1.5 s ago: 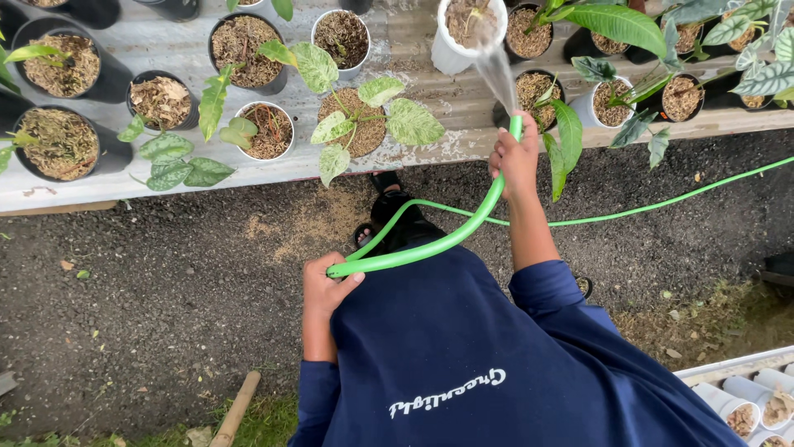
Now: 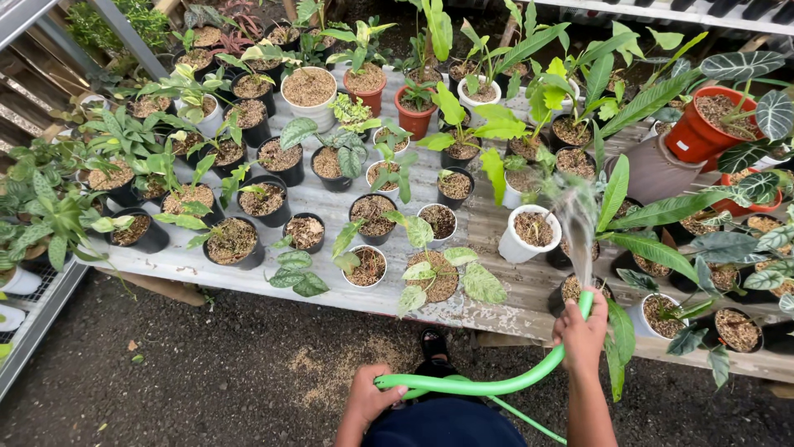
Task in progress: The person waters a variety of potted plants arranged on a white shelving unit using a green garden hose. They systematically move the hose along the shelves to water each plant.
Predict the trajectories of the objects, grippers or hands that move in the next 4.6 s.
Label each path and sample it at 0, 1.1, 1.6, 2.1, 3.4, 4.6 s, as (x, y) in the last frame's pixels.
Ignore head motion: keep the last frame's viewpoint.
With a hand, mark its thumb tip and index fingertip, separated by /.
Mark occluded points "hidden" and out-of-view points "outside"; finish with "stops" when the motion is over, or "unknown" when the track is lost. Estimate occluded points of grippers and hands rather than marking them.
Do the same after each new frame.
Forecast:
green garden hose: (494, 387) (496, 400) (500, 400) (531, 419) (575, 390) (513, 342)
left hand: (406, 393)/(386, 398) (403, 415)/(379, 421) (404, 417)/(382, 423) (472, 363)/(475, 361) (397, 270)/(401, 265) (354, 258)/(360, 250)
right hand: (570, 309)/(582, 297) (575, 321)/(591, 307) (584, 322)/(599, 312) (600, 315)/(597, 307) (612, 330)/(618, 322) (562, 284)/(561, 271)

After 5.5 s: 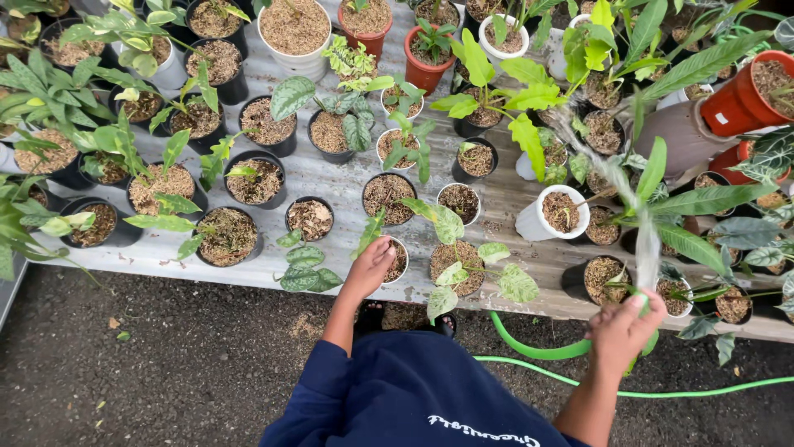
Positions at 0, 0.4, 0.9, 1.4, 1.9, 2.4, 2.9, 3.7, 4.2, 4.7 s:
green garden hose: (546, 354) (531, 354) (498, 352) (488, 346) (480, 339) (468, 335) (517, 279) (493, 340) (495, 347) (483, 342)
left hand: (395, 257)/(392, 244) (384, 256)/(383, 243) (382, 256)/(381, 242) (362, 256)/(362, 240) (360, 255)/(361, 240) (480, 258)/(489, 259) (501, 223)/(519, 234) (411, 222)/(418, 245) (438, 267)/(437, 289) (341, 252)/(365, 273)
right hand: (639, 305)/(640, 300) (629, 308)/(632, 302) (559, 289)/(559, 276) (538, 282)/(542, 271) (536, 276)/(537, 262) (487, 262)/(490, 243) (496, 291)/(513, 255) (570, 358)/(567, 354) (558, 373)/(557, 372) (582, 397)/(581, 383)

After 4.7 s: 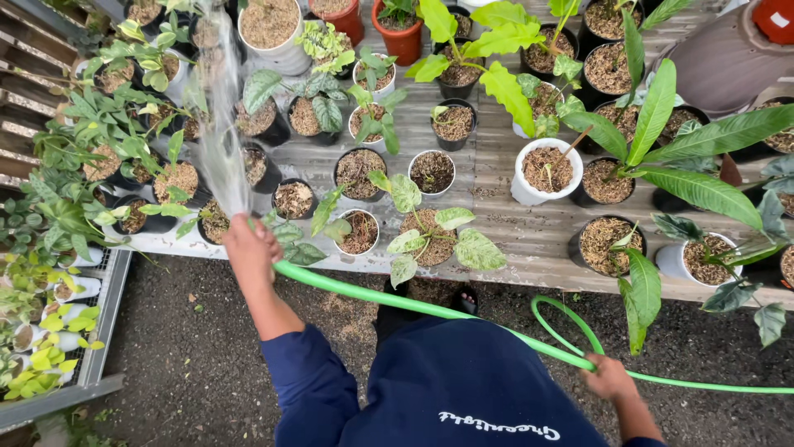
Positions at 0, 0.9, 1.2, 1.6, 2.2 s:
green garden hose: (428, 308) (461, 305) (463, 309) (474, 313) (478, 313)
left hand: (242, 222)/(262, 238) (370, 259)/(368, 282) (365, 257)/(368, 280) (396, 250)/(394, 275) (395, 239)/(396, 265)
right hand: (575, 373)/(581, 359) (533, 393)/(525, 388) (540, 394)/(532, 405) (539, 391)/(551, 399) (542, 404)/(533, 413)

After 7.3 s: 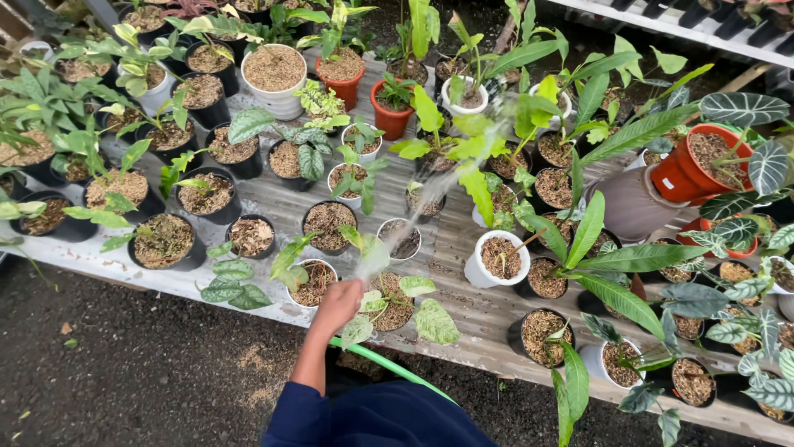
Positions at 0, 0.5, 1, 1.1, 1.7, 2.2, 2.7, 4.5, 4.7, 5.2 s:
green garden hose: (395, 368) (407, 371) (418, 388) (420, 392) (443, 431) (436, 421) (447, 405) (421, 416) (423, 418) (388, 420)
left hand: (361, 296)/(359, 313) (358, 289)/(361, 310) (389, 306)/(376, 327) (397, 306)/(381, 327) (439, 338)/(416, 343) (410, 288)/(407, 301) (416, 275)/(413, 290) (391, 301)/(374, 321) (380, 304)/(366, 327) (349, 284)/(334, 308)

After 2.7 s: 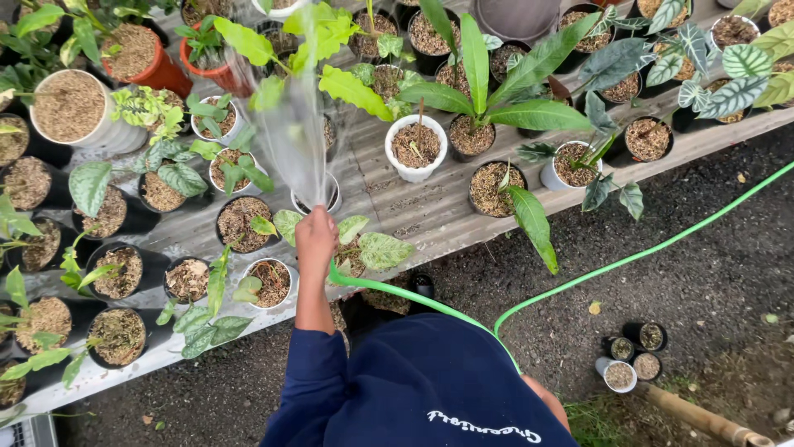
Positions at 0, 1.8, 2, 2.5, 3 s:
green garden hose: (428, 302) (420, 318) (420, 321) (390, 343) (372, 361)
left hand: (325, 219)/(328, 236) (320, 256)/(318, 283) (313, 266)/(316, 291) (275, 267)/(278, 294) (306, 267)/(294, 290)
right hand: (527, 396)/(518, 386) (525, 344)/(532, 347) (511, 330)/(531, 339) (487, 364)/(508, 372) (464, 402)/(489, 411)

